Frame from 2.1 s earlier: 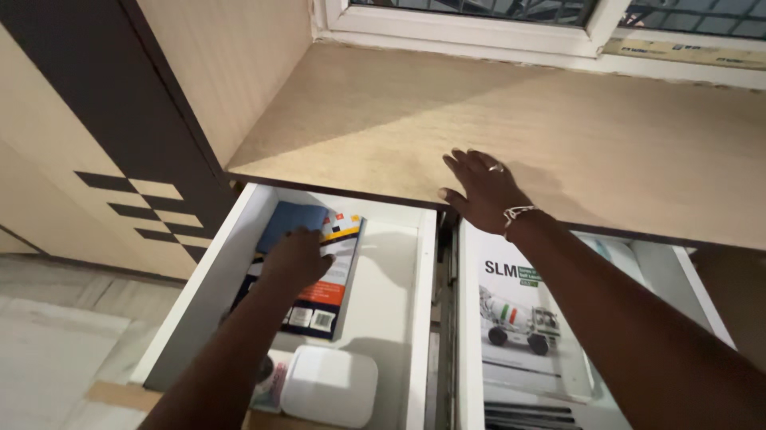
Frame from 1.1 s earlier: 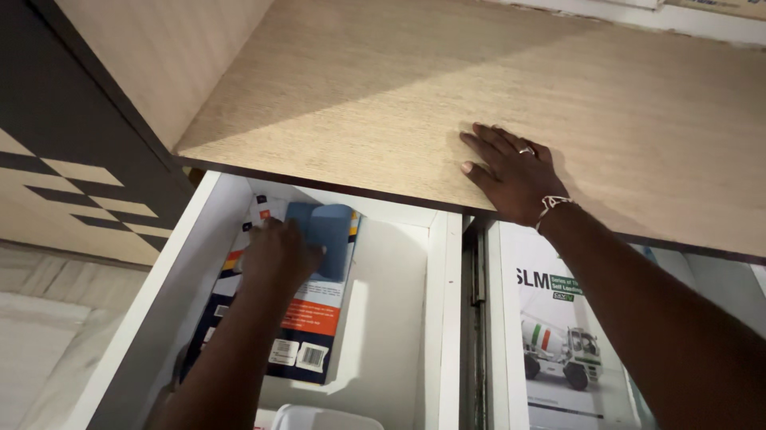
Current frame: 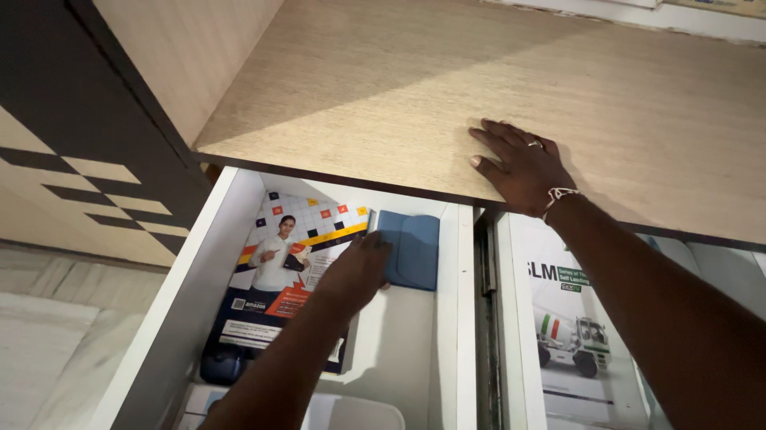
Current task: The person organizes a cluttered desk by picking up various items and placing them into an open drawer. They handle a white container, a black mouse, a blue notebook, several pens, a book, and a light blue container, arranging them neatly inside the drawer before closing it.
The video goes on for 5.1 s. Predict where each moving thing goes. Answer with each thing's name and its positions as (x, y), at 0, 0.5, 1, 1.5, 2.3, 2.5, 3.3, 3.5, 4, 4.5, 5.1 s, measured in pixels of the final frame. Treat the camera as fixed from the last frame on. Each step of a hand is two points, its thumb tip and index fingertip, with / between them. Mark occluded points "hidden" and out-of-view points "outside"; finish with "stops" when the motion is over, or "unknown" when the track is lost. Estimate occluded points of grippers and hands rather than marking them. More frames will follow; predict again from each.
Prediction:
small dark blue earbuds case: (221, 365) (221, 365) (306, 296) (376, 239) (420, 227) (420, 227) (420, 227) (420, 227) (420, 227) hidden hidden
white drawer with wooden front: (317, 320) (317, 320) (317, 320) (317, 320) (317, 320) (317, 320) (317, 320) (317, 320) (317, 320) (322, 315) (341, 276)
left hand: (389, 281)/(386, 257) (271, 304)/(268, 294) (245, 368)/(237, 356) (380, 227)/(362, 236) (394, 221)/(393, 221) (360, 226)/(361, 228) (177, 215)/(184, 198) (169, 212)/(183, 202) (167, 209)/(177, 199) (174, 284)/(157, 245) (195, 177)/(181, 160)
right hand: (474, 162)/(474, 131) (472, 162)/(473, 131) (471, 164)/(472, 131) (470, 162)/(472, 131) (474, 165)/(480, 132) (474, 164)/(481, 131) (475, 183)/(494, 158) (448, 200)/(486, 175) (413, 203)/(454, 185) (421, 188)/(454, 186) (409, 203)/(457, 179)

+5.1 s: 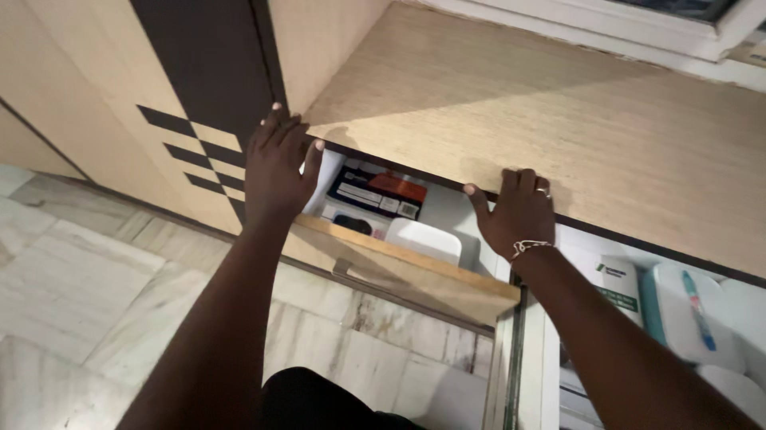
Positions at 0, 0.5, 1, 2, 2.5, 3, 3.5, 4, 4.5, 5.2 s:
white drawer with wooden front: (397, 248) (401, 230) (394, 226) (395, 203) (398, 200) (391, 196) stops
white drawer with wooden front: (652, 334) (652, 334) (652, 334) (652, 334) (652, 334) (652, 334) (652, 334) (707, 390) (698, 361) (691, 332)
left hand: (318, 142)/(308, 129) (330, 120)/(324, 115) (342, 124)/(335, 120) (355, 180)/(333, 116) (360, 174)/(335, 115) (519, 216)/(476, 153) (630, 268)/(582, 194) (632, 235)/(600, 188) (632, 210)/(605, 183) (647, 259)/(599, 195)
right hand: (469, 189)/(511, 176) (461, 193)/(506, 171) (430, 226)/(460, 172) (445, 196)/(462, 175) (466, 200)/(463, 172) (662, 223)/(666, 202) outside outside outside outside

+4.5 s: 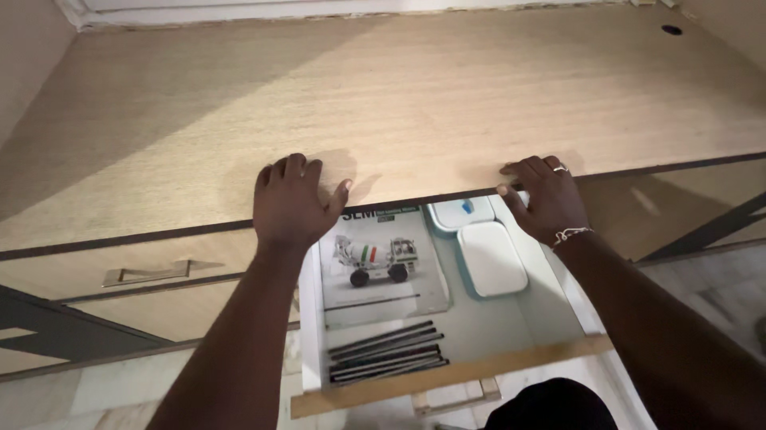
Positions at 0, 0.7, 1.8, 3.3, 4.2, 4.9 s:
white drawer with wooden front: (443, 296) (437, 271) (427, 254) (416, 247) (410, 235) (405, 230)
left hand: (344, 184)/(316, 167) (367, 227)/(316, 180) (362, 215)/(321, 196) (373, 254)/(336, 178) (347, 241)/(340, 176) (337, 217)/(340, 176)
right hand: (503, 190)/(507, 175) (504, 168)/(505, 165) (494, 206)/(505, 170) (476, 241)/(486, 168) (465, 224)/(484, 162) (462, 211)/(487, 164)

